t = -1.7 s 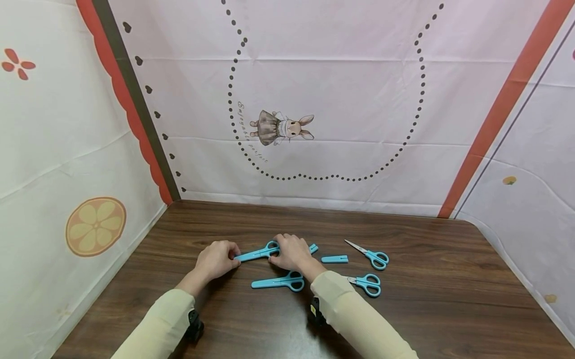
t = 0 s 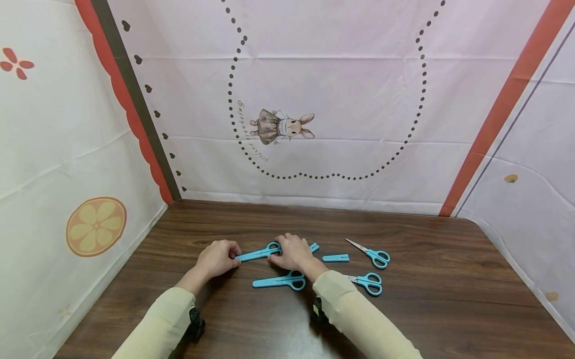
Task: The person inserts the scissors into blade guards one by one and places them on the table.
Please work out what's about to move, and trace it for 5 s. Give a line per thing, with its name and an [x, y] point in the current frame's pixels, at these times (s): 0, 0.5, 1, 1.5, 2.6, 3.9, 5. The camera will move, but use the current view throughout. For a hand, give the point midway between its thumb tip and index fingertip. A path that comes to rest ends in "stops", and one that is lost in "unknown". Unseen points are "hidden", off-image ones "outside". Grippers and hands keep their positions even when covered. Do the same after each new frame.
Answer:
left hand: [235, 261] [236, 260] [236, 257] [239, 257] [262, 259] [282, 252] [297, 251]
right hand: [268, 249] [270, 248] [271, 249] [275, 252] [293, 250] [327, 242] [349, 248]

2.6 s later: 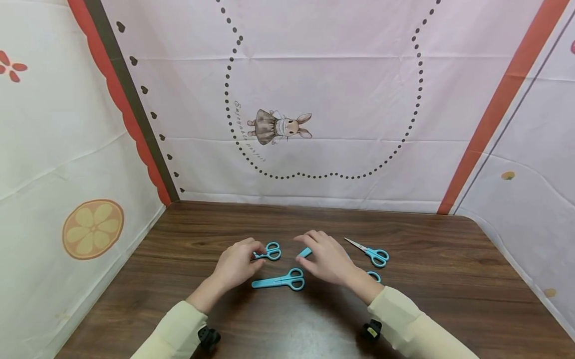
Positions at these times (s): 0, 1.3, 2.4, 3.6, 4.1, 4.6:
left hand: [260, 259] [280, 252] [296, 251] [303, 253] stops
right hand: [291, 250] [325, 241] [347, 248] [363, 256] [367, 265] [366, 274]

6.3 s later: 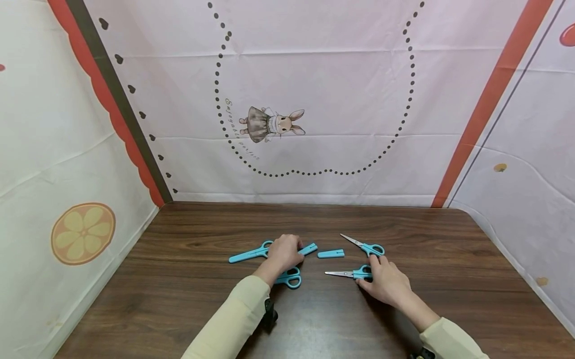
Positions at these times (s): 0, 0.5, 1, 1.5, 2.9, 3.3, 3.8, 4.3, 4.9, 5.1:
blue plastic blade guard: [308, 249] [307, 248] [306, 247] [307, 247] [295, 249] [296, 251] [294, 253] [294, 255] stops
blue-handled scissors: [354, 274] [355, 272] [356, 271] [356, 270] [353, 259] [350, 256] [347, 254] [342, 254] [339, 255] [337, 255]
left hand: [299, 253] [299, 252] [297, 250] [298, 250] [287, 253] [287, 254] [285, 256] [284, 258] [287, 260] [288, 261]
right hand: [361, 274] [363, 272] [363, 270] [362, 267] [360, 258] [357, 255] [353, 253] [348, 252] [343, 252] [342, 252]

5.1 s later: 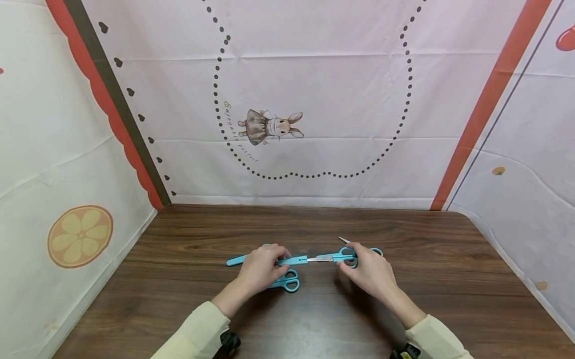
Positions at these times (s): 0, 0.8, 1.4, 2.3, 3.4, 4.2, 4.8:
blue-handled scissors: [335, 257] [328, 258] [323, 259] stops
right hand: [340, 255] [332, 256] [327, 257] stops

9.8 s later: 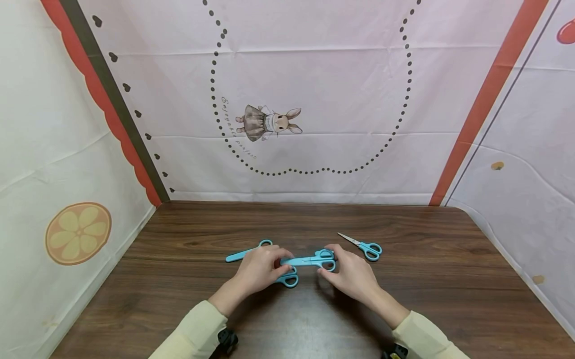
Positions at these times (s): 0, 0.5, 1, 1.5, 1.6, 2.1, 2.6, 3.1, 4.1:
blue plastic blade guard: [296, 261] [297, 263] [301, 264] [306, 264] [306, 264] [311, 264] [316, 266] [319, 266] [325, 268]
blue-handled scissors: [315, 260] [317, 262] [321, 262] [325, 262] [326, 262] [331, 262] [335, 263] [337, 263] [343, 266]
left hand: [289, 265] [289, 266] [293, 267] [297, 269] [298, 269] [302, 268] [306, 270] [309, 268] [313, 271]
right hand: [319, 260] [320, 261] [326, 261] [330, 261] [330, 261] [335, 261] [339, 262] [341, 263] [346, 266]

